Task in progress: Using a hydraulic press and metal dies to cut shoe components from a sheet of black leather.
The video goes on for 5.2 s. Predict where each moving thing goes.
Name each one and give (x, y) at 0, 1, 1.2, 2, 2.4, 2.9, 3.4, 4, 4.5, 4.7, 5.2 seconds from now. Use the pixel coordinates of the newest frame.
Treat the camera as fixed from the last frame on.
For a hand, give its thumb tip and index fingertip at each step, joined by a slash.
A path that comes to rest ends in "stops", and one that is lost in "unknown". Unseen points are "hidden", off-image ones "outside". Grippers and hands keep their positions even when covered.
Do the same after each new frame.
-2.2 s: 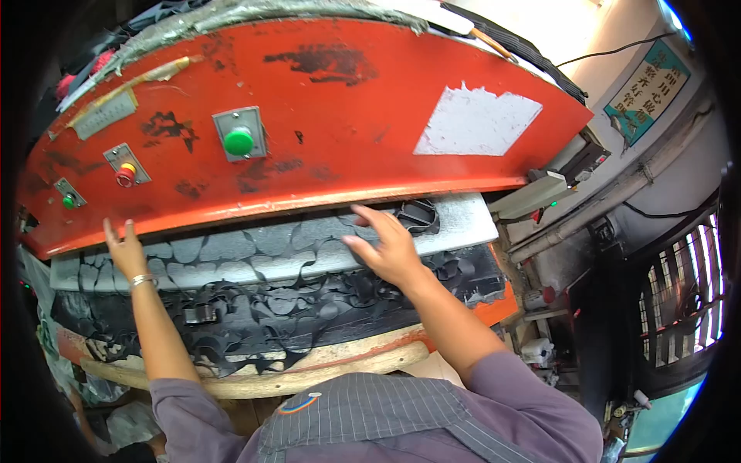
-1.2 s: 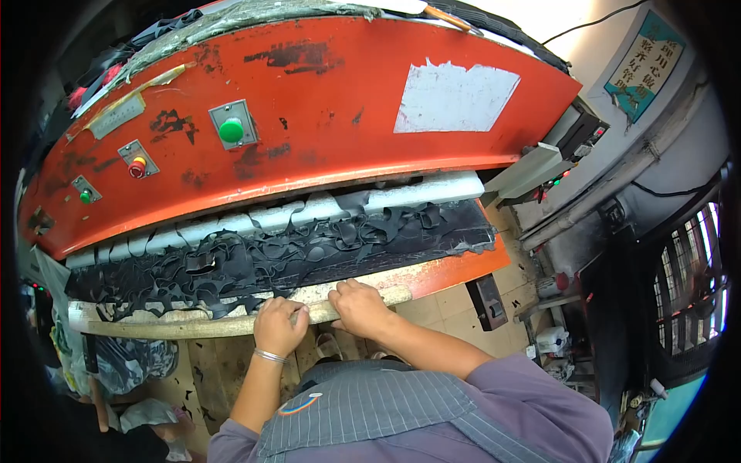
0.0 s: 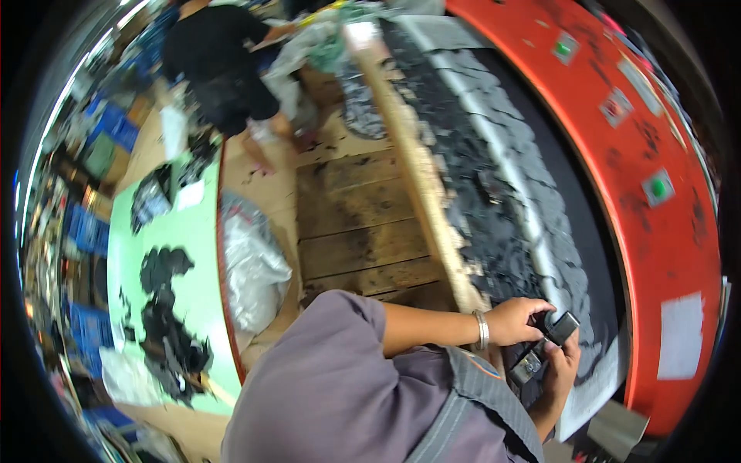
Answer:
bell-shaped metal cutting die: (529, 365) hidden hidden (504, 226) (504, 226) (504, 226) (504, 226) (496, 236) (482, 88) (471, 51) (468, 51)
small rectangular metal die: (489, 188) (535, 197) (455, 157) (684, 106) stops
black leather sheet: (562, 185) (562, 185) (562, 185) (562, 185) (534, 144) (535, 148) (533, 148) (525, 142) stops
stack of cut black leather pieces: (558, 326) (184, 264) hidden hidden hidden hidden hidden hidden hidden hidden hidden
left hand: (538, 338)/(555, 310) (174, 268)/(176, 273) (196, 271)/(197, 263) (379, 55)/(379, 56) (459, 44)/(456, 40) (464, 40)/(453, 36) (442, 38)/(433, 33) (394, 83)/(411, 81) (439, 44)/(447, 41) (449, 51)/(460, 37) (451, 52)/(460, 36)
right hand: (548, 346)/(549, 328) (530, 205)/(537, 200) (466, 168)/(474, 160) (674, 195)/(682, 192) (575, 288)/(581, 307) (573, 288)/(574, 291) (551, 294)/(563, 301) (497, 233)/(498, 228) (496, 97)/(509, 98) (484, 63)/(497, 71) (456, 64)/(485, 66)

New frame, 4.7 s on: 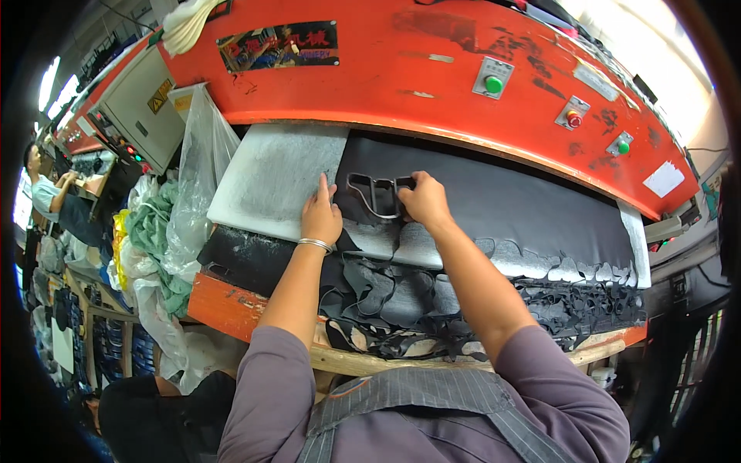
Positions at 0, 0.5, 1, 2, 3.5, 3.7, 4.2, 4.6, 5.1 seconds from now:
bell-shaped metal cutting die: (380, 194) (372, 195) (375, 191) hidden (423, 202) (422, 200) (420, 206) (413, 206) (405, 206)
left hand: (335, 207)/(323, 175) (339, 206)/(321, 173) (337, 206)/(325, 174) (381, 327)/(367, 333) (389, 223)/(380, 190) (387, 220)/(378, 190) (415, 202)/(402, 175) (525, 189)/(498, 200) (388, 352)/(378, 353)
right hand: (408, 192)/(418, 178) (377, 224)/(401, 186) (377, 228)/(403, 184) (655, 223)/(665, 212) (444, 230)/(451, 203) (442, 233)/(448, 205) (540, 209)/(564, 189) (649, 203)/(658, 208) (525, 224)/(533, 207)

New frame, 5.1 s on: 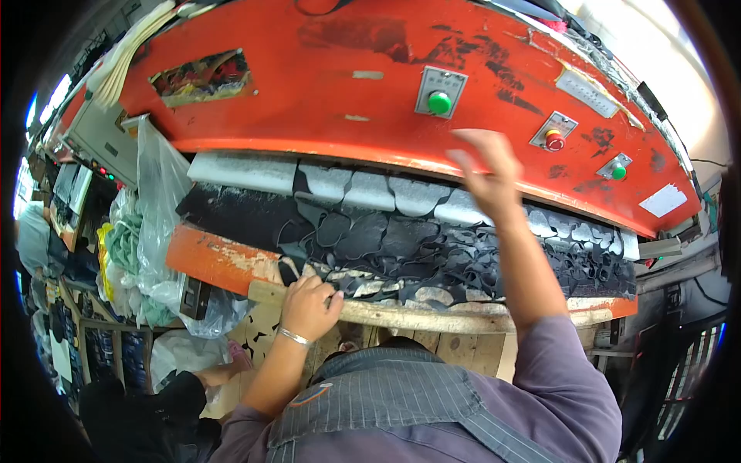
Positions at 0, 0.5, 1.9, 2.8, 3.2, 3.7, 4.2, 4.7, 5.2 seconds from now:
bell-shaped metal cutting die: (361, 159) (356, 161) (415, 167) (427, 176) (433, 181) (436, 159) (464, 177) (458, 171) (480, 175)
sliding press table with white cutting board: (411, 237) (407, 235) (418, 227) (431, 235) (415, 225) (426, 247) stops
left hand: (340, 298)/(331, 299) (346, 286)/(341, 282) (381, 171)/(370, 141) (414, 308)/(407, 310) (404, 329)/(395, 330) (387, 196)/(389, 182) (426, 199)/(423, 162) (419, 196)/(415, 162) (440, 91)/(423, 105)
right hand: (462, 155)/(467, 136) (359, 159)/(358, 159) (461, 173)/(481, 152) (448, 336)/(444, 310) (444, 186)/(432, 182) (448, 154)/(447, 144) (475, 197)/(486, 176) (468, 199)/(481, 172) (607, 136)/(635, 141)

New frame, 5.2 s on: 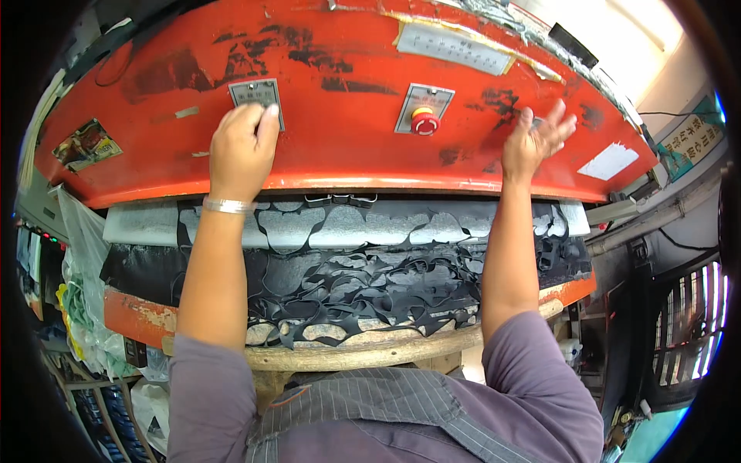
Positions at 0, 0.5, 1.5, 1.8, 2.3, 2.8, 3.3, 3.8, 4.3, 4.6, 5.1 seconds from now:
bell-shaped metal cutting die: (342, 198) (358, 192) (381, 184) (391, 187) (394, 190) (401, 205) (399, 194) (398, 184) (421, 180) (432, 189) (438, 194)
sliding press table with white cutting board: (353, 260) (346, 269) (351, 252) (351, 252) (363, 255) (380, 272) (366, 276) (368, 252) stops
left hand: (273, 110)/(260, 132) (341, 357)/(337, 354) (341, 223)/(332, 188) (360, 214)/(341, 177) (358, 220)/(342, 179) (261, 115)/(256, 130) (372, 351)/(364, 349) (420, 308)/(413, 296) (400, 246)/(402, 221) (404, 221)/(392, 182) (407, 221)/(398, 188)
right hand: (524, 111)/(563, 110) (360, 374)/(354, 353) (397, 181)/(412, 179) (391, 218)/(414, 186) (390, 221)/(410, 194) (515, 117)/(556, 104) (391, 363)/(387, 342) (400, 230)/(383, 226) (427, 173)/(428, 165) (441, 200)/(450, 181) (450, 221)/(460, 194)

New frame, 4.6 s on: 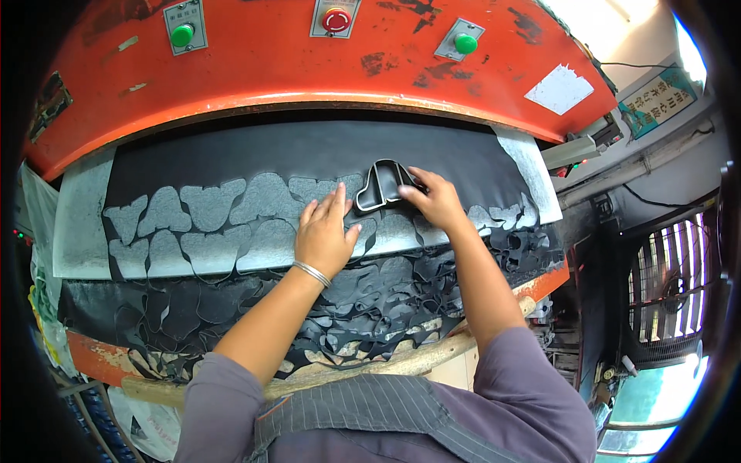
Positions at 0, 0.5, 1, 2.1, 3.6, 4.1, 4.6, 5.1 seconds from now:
bell-shaped metal cutting die: (388, 186) (395, 194) (394, 199) (394, 199) (436, 194) stops
sliding press table with white cutting board: (324, 264) (324, 264) (324, 264) (327, 273) (374, 267) (363, 262) (389, 302) (368, 285)
left hand: (354, 228)/(337, 183) (358, 227)/(346, 188) (224, 163)/(218, 154) (352, 378)/(342, 368) (408, 225)/(382, 184) (410, 220)/(382, 180) (103, 187)/(123, 195) (421, 352)/(414, 352)
right hand: (399, 197)/(411, 171) (410, 220)/(422, 188) (457, 174)/(487, 142) (366, 296)/(366, 284) (432, 225)/(451, 199) (429, 222)/(451, 189) (503, 153)/(523, 146) (440, 361)/(437, 336)

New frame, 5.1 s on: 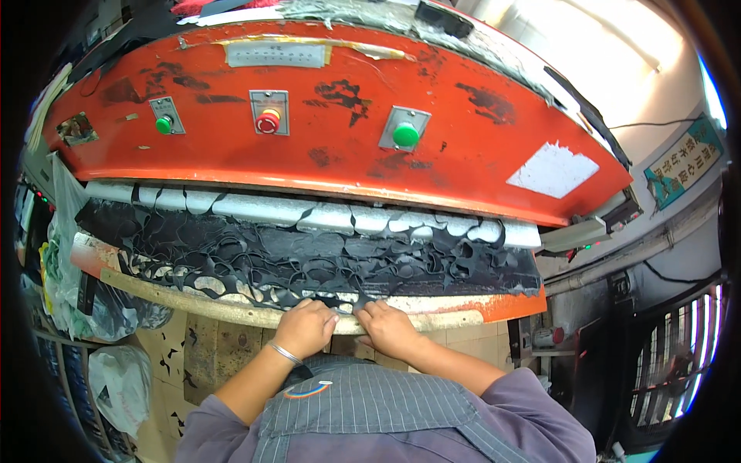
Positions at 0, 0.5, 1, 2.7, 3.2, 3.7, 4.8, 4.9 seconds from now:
bell-shaped metal cutting die: (376, 185) (373, 185) (363, 218) (418, 274) (422, 192) (414, 190) (413, 181) (413, 181)
sliding press table with white cutting board: (307, 249) (311, 239) (329, 244) stops
stack of cut black leather pieces: hidden hidden (359, 217) outside hidden hidden hidden hidden
left hand: (333, 318)/(329, 319) (337, 315)/(328, 317) (358, 236)/(368, 230) outside (330, 200)/(325, 185) (378, 217)/(372, 186) (216, 134)/(192, 126) (184, 126)/(158, 120)
right hand: (357, 344)/(358, 314) (358, 278)/(359, 254) (367, 245)/(374, 191) (415, 263)/(406, 259) (429, 209)/(434, 205) (429, 216)/(438, 196) (410, 179)/(429, 152) (394, 147)/(414, 124)

